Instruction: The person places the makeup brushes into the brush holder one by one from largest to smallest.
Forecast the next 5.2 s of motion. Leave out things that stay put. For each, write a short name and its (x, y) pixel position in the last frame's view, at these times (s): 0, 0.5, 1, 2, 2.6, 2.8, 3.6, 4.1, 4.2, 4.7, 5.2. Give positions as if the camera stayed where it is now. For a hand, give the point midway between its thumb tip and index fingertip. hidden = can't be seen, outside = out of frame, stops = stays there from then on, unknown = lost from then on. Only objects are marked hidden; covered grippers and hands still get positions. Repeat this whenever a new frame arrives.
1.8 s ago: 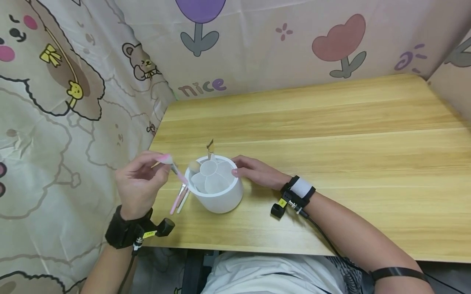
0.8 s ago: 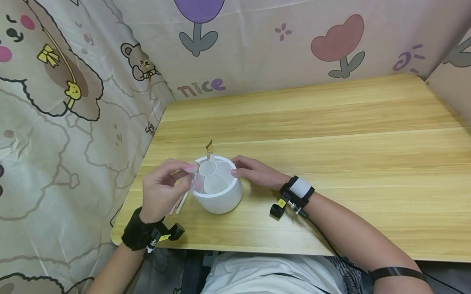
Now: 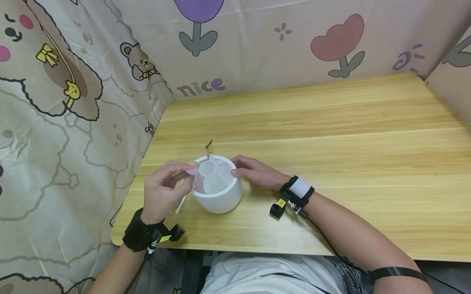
pink brush with small pink tip: (196, 178) (195, 178) (195, 190) stops
left hand: (194, 177) (193, 176) (190, 175) (175, 173) (177, 178) (179, 178) (185, 181) (185, 188) stops

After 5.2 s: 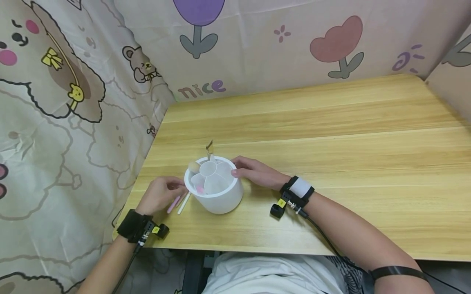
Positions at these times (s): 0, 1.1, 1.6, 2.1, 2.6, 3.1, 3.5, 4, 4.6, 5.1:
pink brush with fluffy pink-white head: (177, 200) (174, 184) (171, 179) (161, 172) (170, 169) (179, 166) (185, 169) (199, 174) stops
left hand: (187, 188) (179, 178) (173, 174) (160, 168) (167, 166) (177, 165) (186, 168) (201, 175) stops

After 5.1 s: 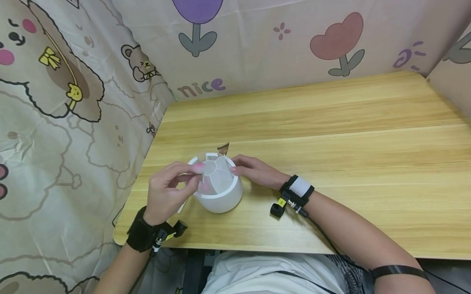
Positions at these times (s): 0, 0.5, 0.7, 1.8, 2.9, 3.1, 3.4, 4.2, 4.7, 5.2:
pink brush with fluffy pink-white head: (200, 175) (195, 186) stops
left hand: (200, 176) (195, 177) (191, 177) (173, 176) (185, 181) (185, 181) (186, 183) (189, 187) stops

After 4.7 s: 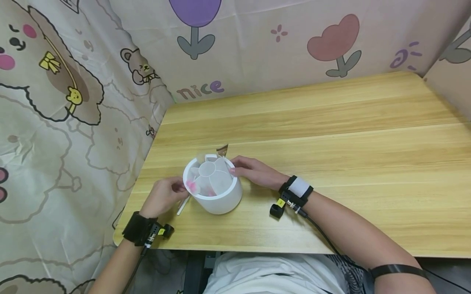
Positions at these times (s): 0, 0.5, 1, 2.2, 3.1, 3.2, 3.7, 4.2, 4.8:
rose brush with orange bristles: hidden hidden hidden (181, 185) (179, 177) (178, 177) (174, 176) (171, 173) (170, 172)
left hand: (190, 192) (191, 191) (191, 190) (185, 181) (180, 175) (179, 175) (175, 175) (171, 173) (169, 171)

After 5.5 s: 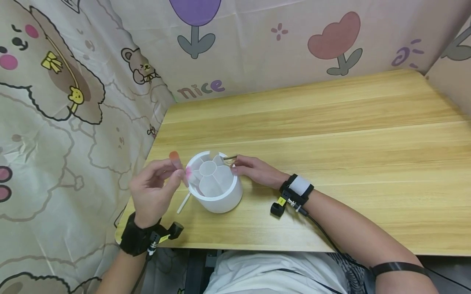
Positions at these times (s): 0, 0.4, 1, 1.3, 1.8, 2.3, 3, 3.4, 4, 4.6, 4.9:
rose brush with orange bristles: (180, 168) (187, 172) (197, 176) (201, 178) (204, 179) (203, 177) (207, 193) stops
left hand: (181, 170) (188, 174) (198, 177) (201, 180) (203, 182) (204, 181) (201, 181) (195, 180) (178, 176) (169, 175) (172, 177)

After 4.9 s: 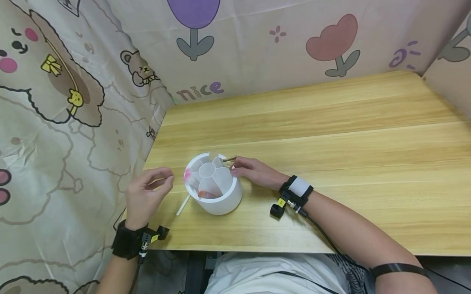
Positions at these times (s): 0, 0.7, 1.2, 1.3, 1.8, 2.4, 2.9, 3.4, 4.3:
left hand: (171, 178) (189, 187) (192, 191) (193, 191) (197, 193) (197, 196) stops

